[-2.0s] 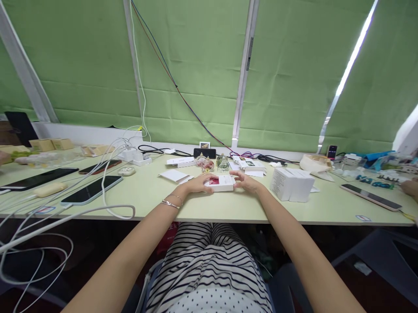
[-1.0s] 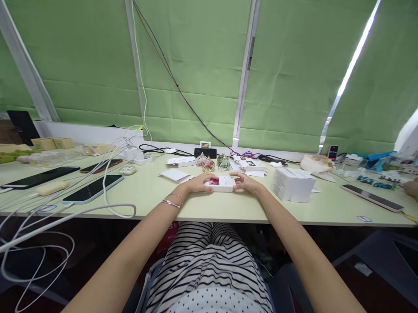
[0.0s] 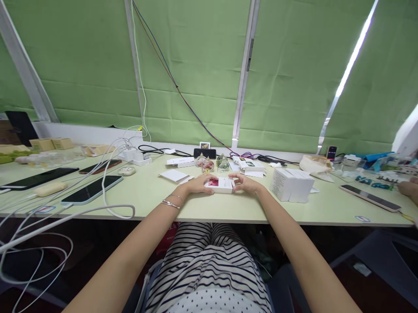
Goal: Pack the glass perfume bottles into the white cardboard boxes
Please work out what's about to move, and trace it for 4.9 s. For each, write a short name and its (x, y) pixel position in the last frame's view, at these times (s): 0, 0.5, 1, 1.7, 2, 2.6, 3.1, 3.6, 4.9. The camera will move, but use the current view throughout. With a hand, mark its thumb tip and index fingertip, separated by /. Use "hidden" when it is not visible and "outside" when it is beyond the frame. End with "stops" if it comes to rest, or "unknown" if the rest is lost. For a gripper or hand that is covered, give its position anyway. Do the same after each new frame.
small white box with red picture: (220, 184) (220, 184) (220, 184) (218, 184) (232, 179) (237, 179) (242, 178) stops
plain white folding cardboard box: (174, 176) (174, 176) (174, 176) (174, 176) (174, 176) (172, 177) (174, 177) (194, 174) (215, 189)
left hand: (213, 193)/(218, 179) (216, 191)/(218, 179) (216, 190)/(217, 179) (216, 184)/(217, 176) (198, 173)/(194, 170) (184, 175)/(178, 173) (178, 176)/(173, 170) (180, 173)/(181, 164) (209, 197)/(214, 178)
right hand: (234, 190)/(228, 177) (233, 190)/(229, 178) (233, 186)/(230, 178) (225, 192)/(222, 178) (242, 185)/(237, 177) (247, 178)/(241, 175) (247, 177)/(241, 175) (247, 176)/(241, 174) (219, 198)/(216, 185)

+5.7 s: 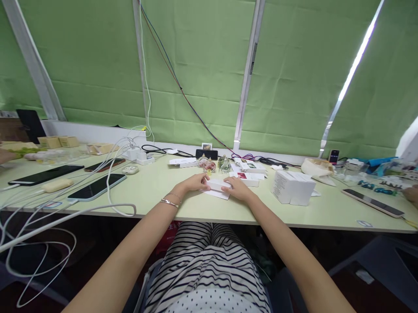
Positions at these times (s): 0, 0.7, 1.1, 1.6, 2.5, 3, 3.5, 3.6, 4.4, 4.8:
plain white folding cardboard box: (217, 188) (217, 187) (216, 187) (217, 187) (216, 187) (216, 187) (216, 186) (216, 186) (217, 170) (211, 173)
left hand: (209, 189)/(208, 183) (208, 187)/(202, 189) (205, 191)/(202, 190) (206, 190)/(202, 189) (205, 192)/(200, 189) (205, 192)/(201, 189) (205, 192)/(200, 189) (204, 191)/(200, 188) (212, 178)/(213, 164) (218, 187)/(220, 177)
right hand: (222, 188)/(223, 182) (222, 191)/(222, 184) (222, 194)/(222, 185) (225, 196)/(223, 182) (224, 193)/(223, 181) (223, 195)/(223, 181) (223, 196)/(224, 181) (224, 196)/(224, 181) (223, 185)/(226, 170) (224, 186)/(225, 173)

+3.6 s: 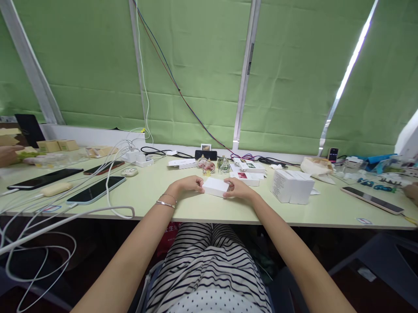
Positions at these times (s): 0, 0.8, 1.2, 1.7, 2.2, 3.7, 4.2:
small white box with red picture: (245, 177) (245, 177) (245, 177) (242, 179) (238, 181) (227, 178) (229, 177)
plain white folding cardboard box: (216, 187) (216, 170) (210, 174) (211, 177) (211, 178) (210, 171) (219, 169)
left hand: (204, 192)/(200, 189) (212, 179)/(212, 165) (217, 187)/(219, 177) (217, 192)/(220, 183) (216, 194)/(220, 185) (220, 190)/(223, 174) (219, 184)/(216, 163)
right hand: (223, 196)/(223, 181) (222, 186)/(225, 171) (223, 186)/(225, 173) (235, 184)/(239, 175) (230, 190)/(236, 176) (220, 191)/(223, 168) (223, 183)/(226, 167)

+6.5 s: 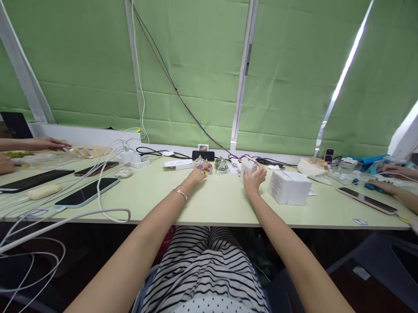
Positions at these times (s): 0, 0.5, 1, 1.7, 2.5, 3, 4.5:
pink glass perfume bottle: (206, 168) (206, 168) (206, 168) (206, 169) (219, 182) stops
right hand: (248, 170)/(257, 163) (240, 175)/(243, 165) (232, 179)/(230, 169) (233, 180)/(230, 171) (227, 185)/(226, 178) (227, 186)/(226, 177) (231, 175)/(226, 172)

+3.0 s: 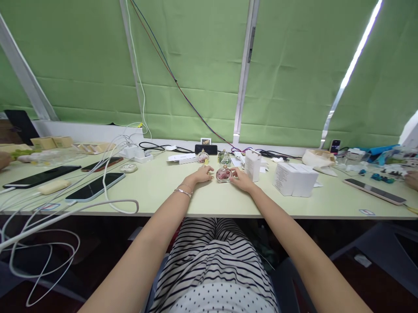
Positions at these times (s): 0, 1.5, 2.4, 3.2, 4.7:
left hand: (211, 179)/(214, 171) (229, 173)/(227, 156) (232, 182)/(235, 170) (232, 182)/(234, 171) (232, 181)/(232, 176)
right hand: (230, 178)/(230, 170) (235, 167)/(229, 164) (235, 169)/(229, 166) (234, 170)/(229, 169) (232, 169)/(229, 168)

